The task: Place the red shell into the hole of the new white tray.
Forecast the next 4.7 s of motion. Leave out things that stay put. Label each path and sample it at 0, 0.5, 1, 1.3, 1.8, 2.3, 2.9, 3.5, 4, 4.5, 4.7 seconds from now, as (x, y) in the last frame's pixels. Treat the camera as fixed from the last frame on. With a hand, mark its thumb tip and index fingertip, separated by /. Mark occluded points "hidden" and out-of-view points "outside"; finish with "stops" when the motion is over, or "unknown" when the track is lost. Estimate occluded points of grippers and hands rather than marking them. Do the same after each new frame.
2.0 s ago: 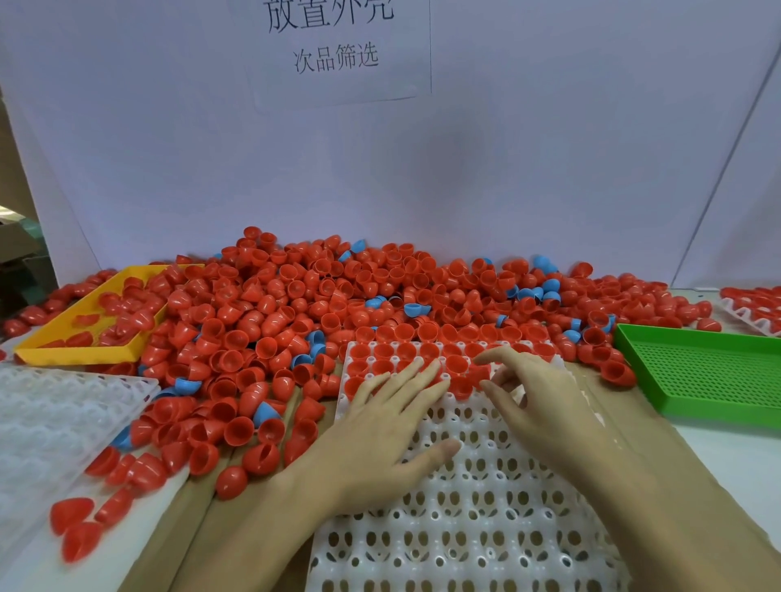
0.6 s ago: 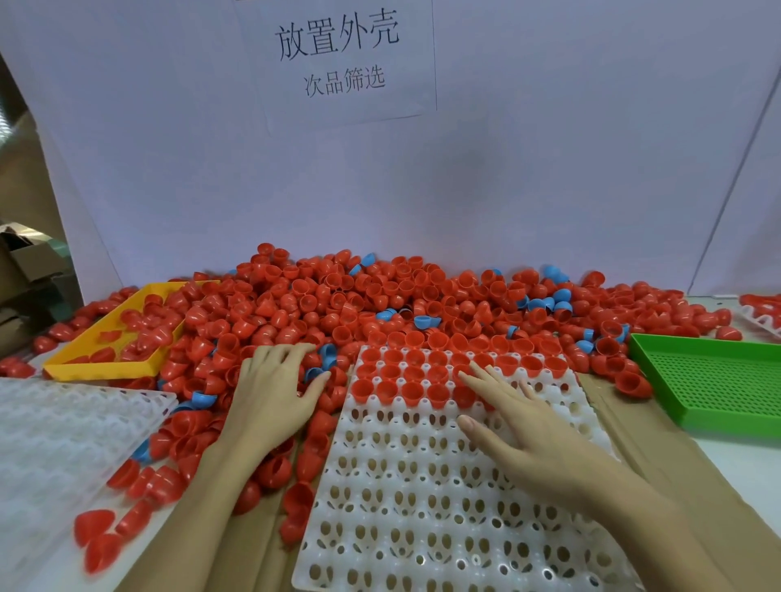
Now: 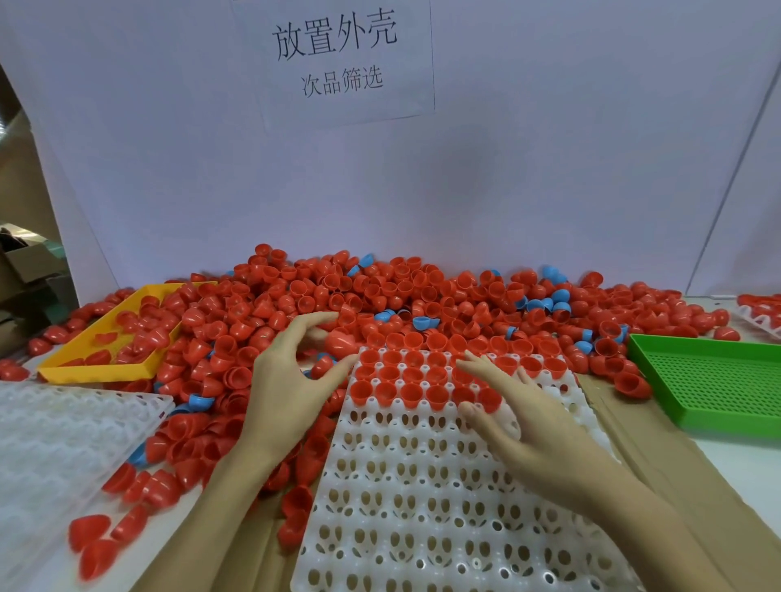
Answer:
red hinged plastic shell: (340, 345) (432, 382) (445, 382) (442, 379) (434, 379) (439, 379) (440, 385) (515, 391) stops
red plastic shell: hidden (415, 375) (341, 327) hidden hidden hidden hidden hidden hidden hidden hidden
left hand: (357, 360)/(340, 319) (447, 407)/(433, 342) (336, 339)/(335, 328) (343, 364)/(341, 342) (438, 392)/(430, 355) (441, 396)/(425, 348) (429, 393)/(428, 364) (467, 468)/(477, 444) (471, 464)/(481, 436) (434, 320)/(424, 332) (429, 306)/(421, 324)
right hand: (460, 409)/(450, 357) (450, 405)/(449, 379) (464, 389)/(463, 337) (462, 391)/(453, 359) (453, 401)/(449, 368) (456, 401)/(454, 366) (454, 403)/(445, 370) (507, 388)/(519, 380) (508, 378)/(510, 395) (518, 376)/(509, 381) (522, 374)/(512, 380)

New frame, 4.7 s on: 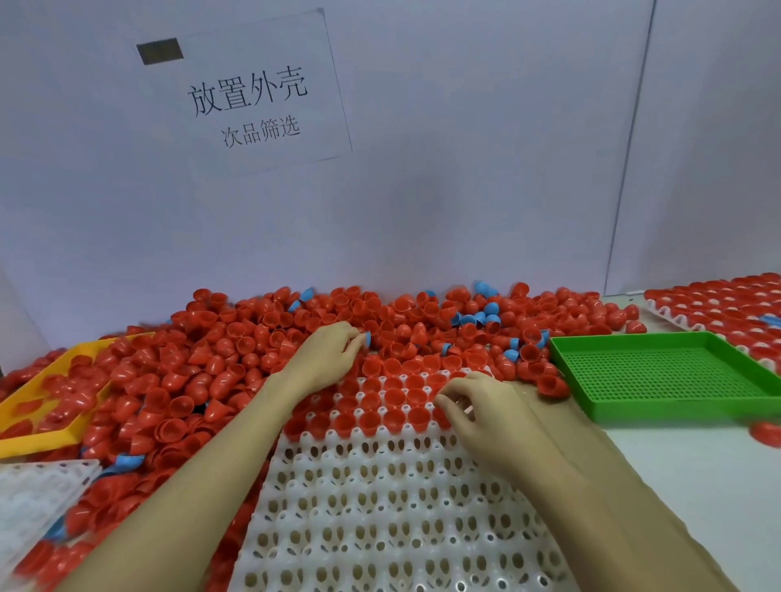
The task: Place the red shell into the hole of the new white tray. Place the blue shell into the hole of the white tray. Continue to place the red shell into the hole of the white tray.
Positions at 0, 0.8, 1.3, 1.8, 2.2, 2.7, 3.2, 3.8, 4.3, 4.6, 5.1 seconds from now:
blue hinged plastic shell: (365, 339) (381, 407) (376, 404) (382, 415) (402, 414) (463, 404) (462, 408) (460, 407) hidden hidden hidden
red hinged plastic shell: hidden hidden hidden hidden hidden hidden hidden hidden (336, 388) (367, 422) (370, 410)
left hand: (361, 335)/(357, 352) (389, 419)/(370, 382) (366, 400)/(364, 386) (369, 407)/(385, 404) (382, 415)/(388, 405) (429, 481)/(422, 473) (430, 476)/(425, 468) (279, 418)/(281, 402) (342, 401)/(335, 361) (374, 432)/(379, 375) (378, 425)/(350, 363)
right hand: (443, 390)/(437, 397) (398, 425)/(385, 391) (396, 408)/(381, 383) (400, 405)/(381, 411) (413, 412)/(403, 393) (477, 394)/(456, 369) (465, 409)/(448, 402) (463, 386)/(448, 377) (427, 392)/(411, 373) (384, 430)/(377, 403) (399, 418)/(383, 396)

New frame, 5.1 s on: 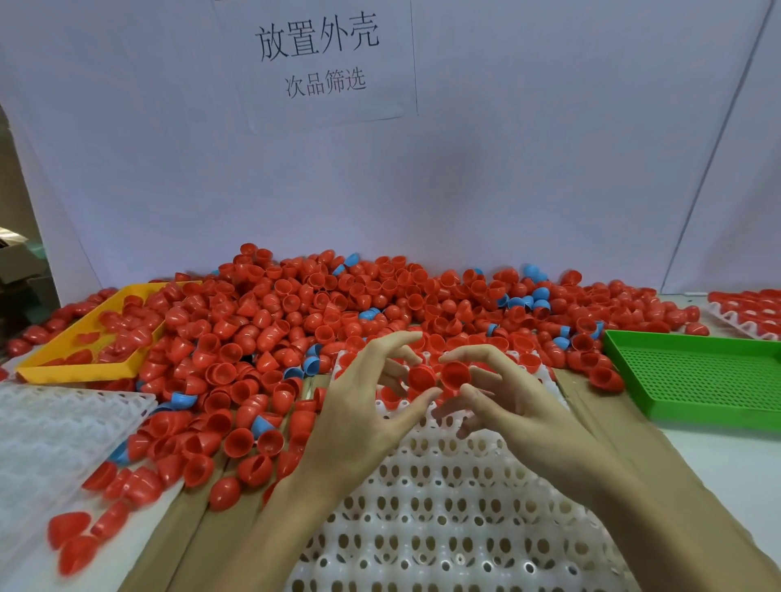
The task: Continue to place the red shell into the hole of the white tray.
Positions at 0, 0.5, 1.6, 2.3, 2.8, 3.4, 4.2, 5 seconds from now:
red hinged plastic shell: (438, 377) (438, 375) (542, 376) (544, 383) (543, 383) hidden hidden hidden
red hinged plastic shell: hidden hidden hidden hidden hidden hidden (390, 300) (430, 308)
left hand: (439, 393)/(420, 329) (437, 385)/(411, 326) (443, 411)/(443, 392) (451, 423)/(445, 415) (411, 372)/(420, 375) (409, 314)/(417, 317) (382, 319)/(411, 295) (422, 307)/(425, 296)
right hand: (461, 389)/(444, 366) (464, 385)/(443, 369) (522, 374)/(525, 349) (533, 377)/(530, 372) (526, 358)/(530, 333) (536, 374)/(524, 356) (540, 358)/(526, 346) (524, 358)/(515, 341)

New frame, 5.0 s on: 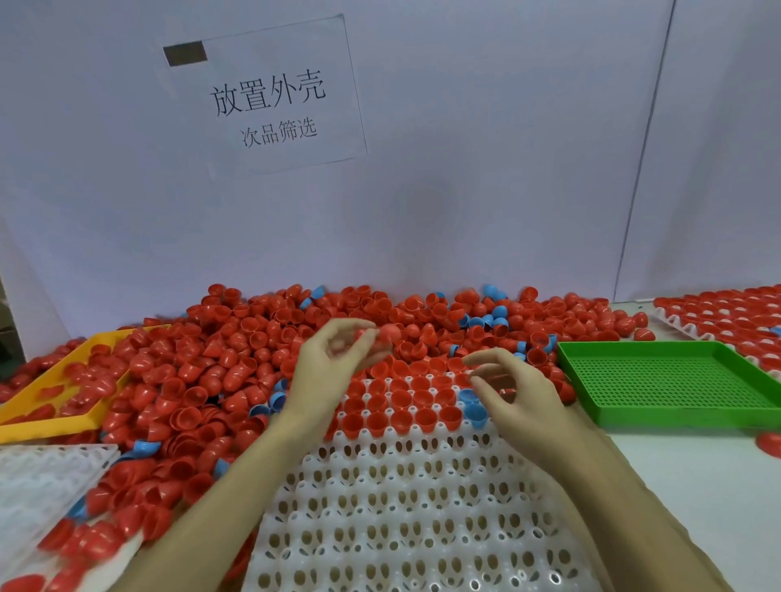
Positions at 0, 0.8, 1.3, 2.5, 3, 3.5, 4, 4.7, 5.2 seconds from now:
red hinged plastic shell: (381, 337) (396, 419) (412, 409) (324, 424) (288, 462) (294, 459) stops
red hinged plastic shell: hidden hidden hidden hidden hidden hidden hidden (296, 375) (353, 376)
left hand: (372, 336)/(376, 326) (374, 376)/(406, 430) (392, 403)/(402, 391) (324, 418)/(342, 406) (292, 457)/(300, 449) (303, 459)/(302, 450) (268, 396)/(279, 391) (294, 369)/(291, 373) (346, 383)/(354, 377)
right hand: (473, 378)/(463, 362) (415, 400)/(402, 401) (424, 405)/(414, 391) (434, 384)/(413, 387) (463, 366)/(438, 374) (452, 378)/(432, 391) (457, 371)/(436, 389) (466, 362)/(442, 381) (460, 363)/(440, 368)

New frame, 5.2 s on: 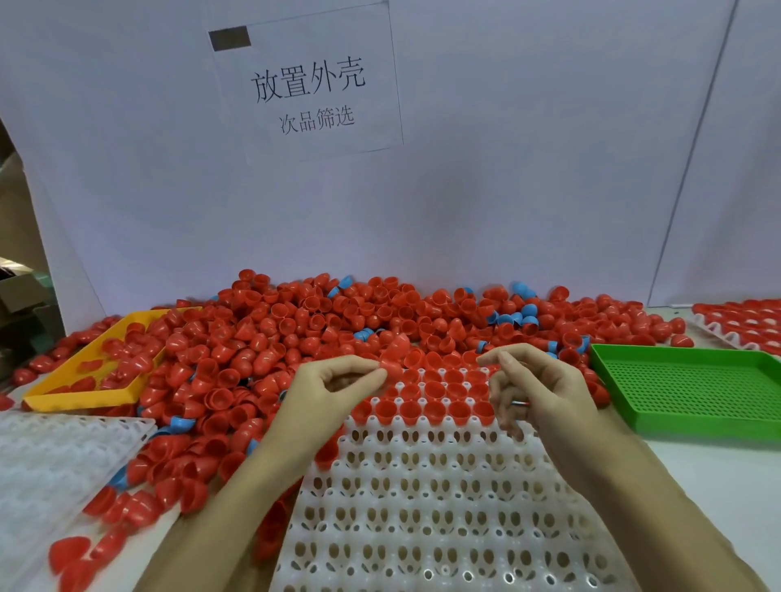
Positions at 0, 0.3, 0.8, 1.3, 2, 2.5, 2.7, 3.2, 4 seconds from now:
red hinged plastic shell: (390, 366) (433, 407) (422, 408) (428, 424) (445, 396) (437, 403) (433, 409) (426, 414) (425, 423)
red plastic shell: (398, 348) (441, 383) (407, 383) (408, 425) (316, 360) hidden hidden hidden hidden
left hand: (384, 373)/(391, 367) (422, 415)/(431, 408) (389, 402)/(388, 391) (431, 439)/(441, 407) (336, 366)/(326, 336) (386, 402)/(394, 397) (419, 427)/(425, 416) (420, 419)/(416, 382) (424, 434)/(426, 386)
right hand: (502, 358)/(479, 363) (440, 406)/(433, 393) (440, 427)/(432, 394) (437, 436)/(429, 370) (458, 392)/(445, 407) (447, 409)/(431, 408) (442, 419)/(423, 417) (432, 448)/(434, 409) (435, 433)/(421, 388)

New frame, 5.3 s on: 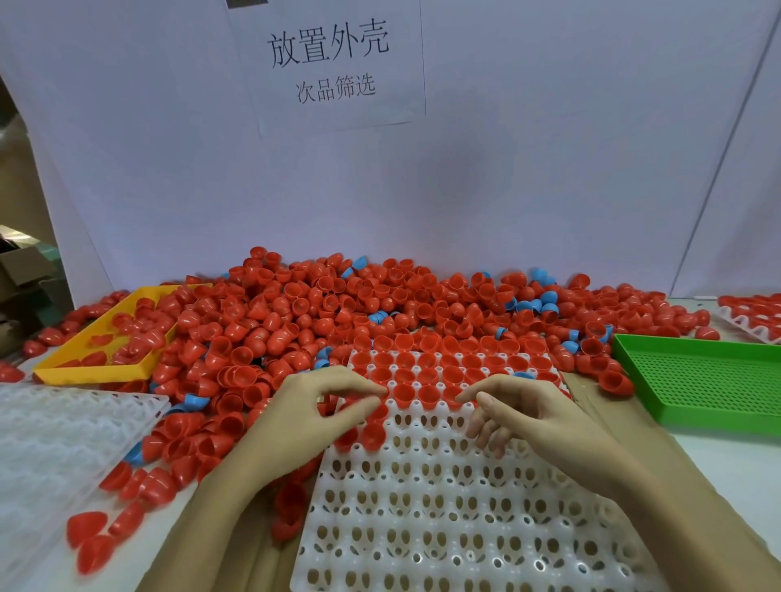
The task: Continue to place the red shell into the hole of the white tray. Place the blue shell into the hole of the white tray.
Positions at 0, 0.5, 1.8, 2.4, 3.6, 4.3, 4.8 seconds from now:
blue hinged plastic shell: hidden hidden (407, 386) (416, 437) (417, 437) (446, 399) (450, 385)
red plastic shell: hidden hidden (458, 390) (296, 329) hidden hidden hidden
left hand: (375, 401)/(387, 392) (323, 369)/(336, 367) (434, 392)/(431, 356) (310, 338)/(291, 295) (421, 440)/(423, 423) (440, 410)/(436, 378) (434, 403)/(428, 365)
right hand: (478, 396)/(459, 402) (478, 399)/(458, 406) (474, 400)/(466, 389) (481, 390)/(462, 385) (456, 422)/(449, 409) (475, 388)/(451, 401) (462, 412)/(455, 374)

